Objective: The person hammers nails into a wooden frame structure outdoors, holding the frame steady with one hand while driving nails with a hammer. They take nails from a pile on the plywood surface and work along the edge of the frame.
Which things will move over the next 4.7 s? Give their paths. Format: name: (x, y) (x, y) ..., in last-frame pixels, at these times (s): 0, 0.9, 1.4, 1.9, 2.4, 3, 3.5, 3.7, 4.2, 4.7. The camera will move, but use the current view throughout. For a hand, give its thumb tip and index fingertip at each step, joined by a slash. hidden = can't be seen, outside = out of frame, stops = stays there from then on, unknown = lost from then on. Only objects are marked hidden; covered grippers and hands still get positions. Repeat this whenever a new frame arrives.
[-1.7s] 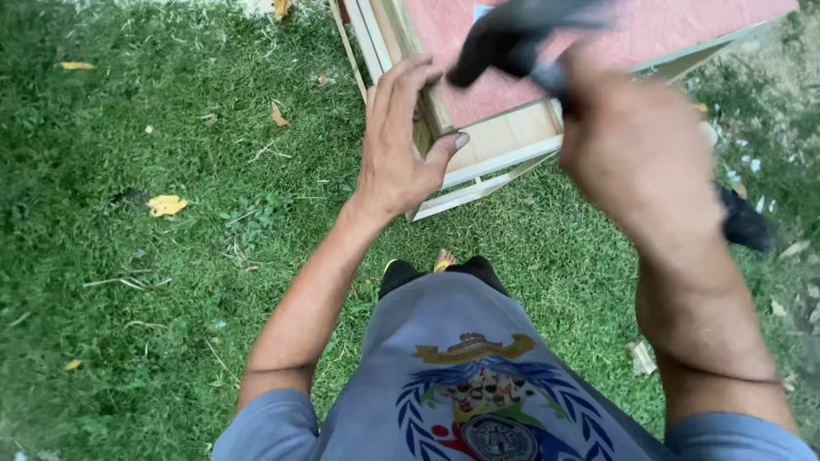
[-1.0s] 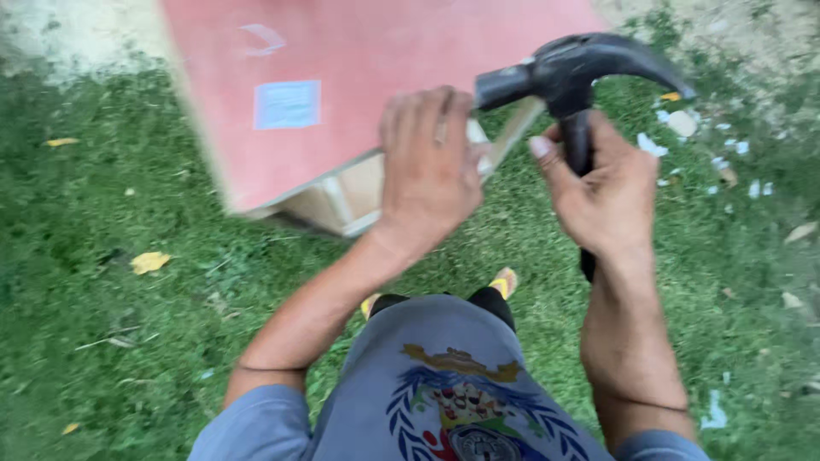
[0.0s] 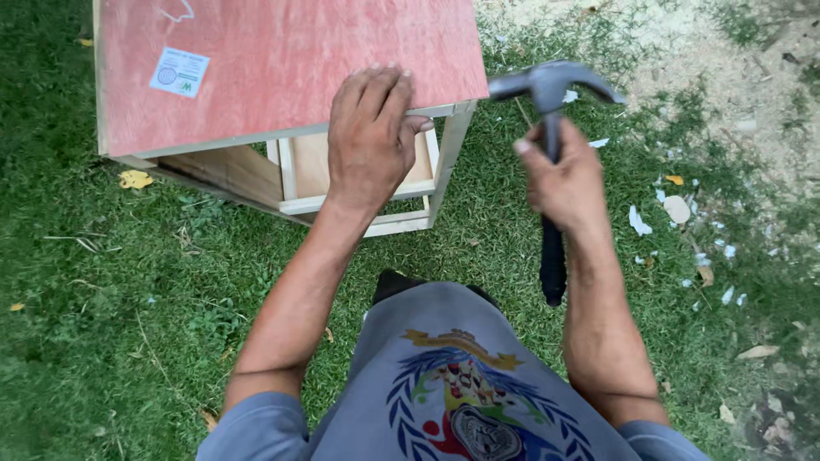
claw hammer with black handle: (551, 141) (574, 136) (576, 132) (536, 152) (580, 102) outside outside outside outside outside
left hand: (424, 119)/(406, 75) (173, 108)/(90, 124) (186, 102)/(102, 116) (189, 105)/(74, 106) (457, 78)/(408, 24) outside outside outside outside outside/(122, 38)
right hand: (522, 140)/(531, 137) (528, 143)/(538, 138) (537, 137)/(548, 136) (506, 154)/(516, 153) (556, 116)/(560, 106) outside outside outside outside outside

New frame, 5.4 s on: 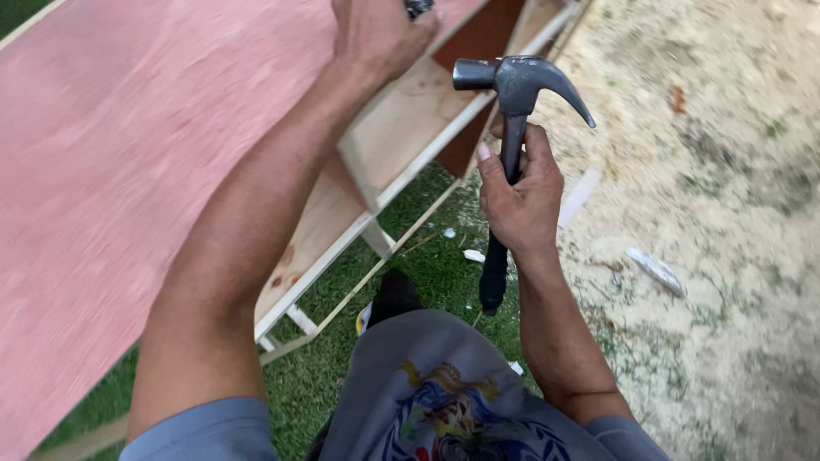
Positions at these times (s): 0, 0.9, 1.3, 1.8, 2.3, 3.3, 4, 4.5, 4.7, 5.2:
claw hammer with black handle: (511, 147) (549, 52) (592, 17) outside outside outside outside outside outside outside
ball-shaped clump of nails: (413, 6) outside outside outside outside stops
left hand: (435, 19)/(411, 1) outside outside outside outside outside outside outside outside outside
right hand: (482, 148)/(494, 137) (529, 44)/(553, 38) (576, 13)/outside outside outside outside outside outside outside outside

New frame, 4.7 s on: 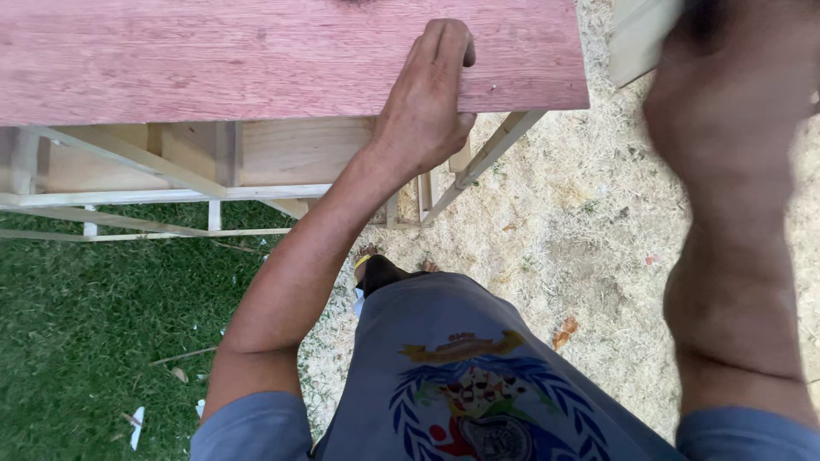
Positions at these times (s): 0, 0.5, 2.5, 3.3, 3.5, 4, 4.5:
claw hammer with black handle: (702, 18) (571, 82) (544, 87) (544, 97) (545, 99) (543, 102) (538, 104)
left hand: (452, 100)/(463, 62) (456, 99)/(476, 64) outside/(352, 2) (377, 17)/(381, 27) (377, 17)/(375, 14) (406, 43)/(407, 29) (420, 61)/(429, 58)
right hand: (646, 41)/(647, 47) (615, 91)/(610, 76) outside outside/(544, 15) outside/(547, 20) (530, 11)/(543, 29) (514, 10)/(529, 30)

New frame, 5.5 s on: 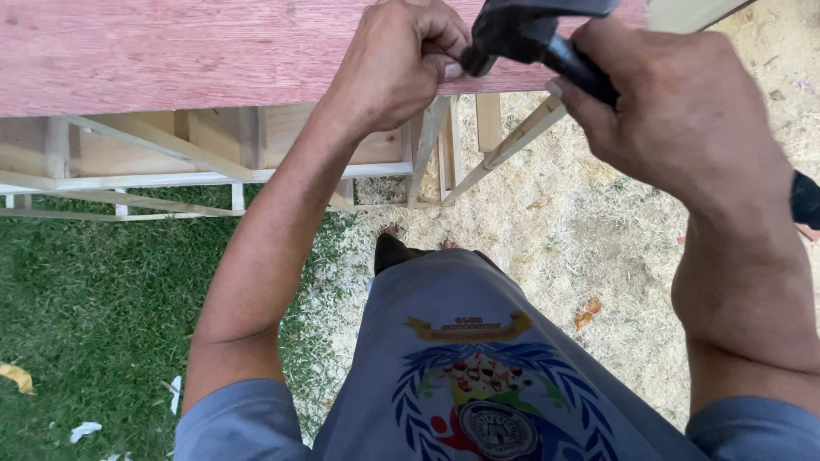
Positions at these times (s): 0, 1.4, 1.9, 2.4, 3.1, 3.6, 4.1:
claw hammer with black handle: (583, 73) (556, 62) (566, 54) (571, 28) (565, 39) (563, 33) (574, 31)
left hand: (450, 63)/(462, 60) (424, 39)/(435, 3) (427, 26)/outside unknown
right hand: (563, 87)/(591, 55) (596, 77)/(599, 57) (574, 78)/(583, 39) outside outside outside outside

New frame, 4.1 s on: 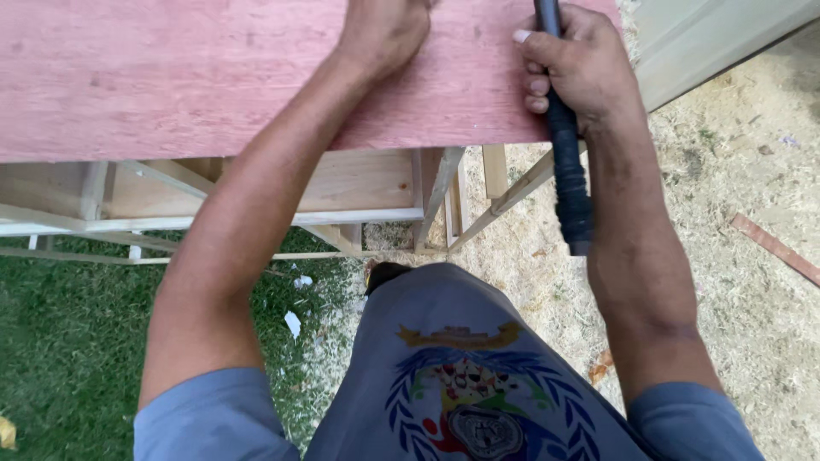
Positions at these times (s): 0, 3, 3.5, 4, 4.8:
claw hammer with black handle: (560, 102) outside outside outside (741, 88)
left hand: outside/(426, 7) outside unknown
right hand: (519, 38)/(526, 39) (577, 5)/outside (556, 5)/outside (573, 17)/outside outside

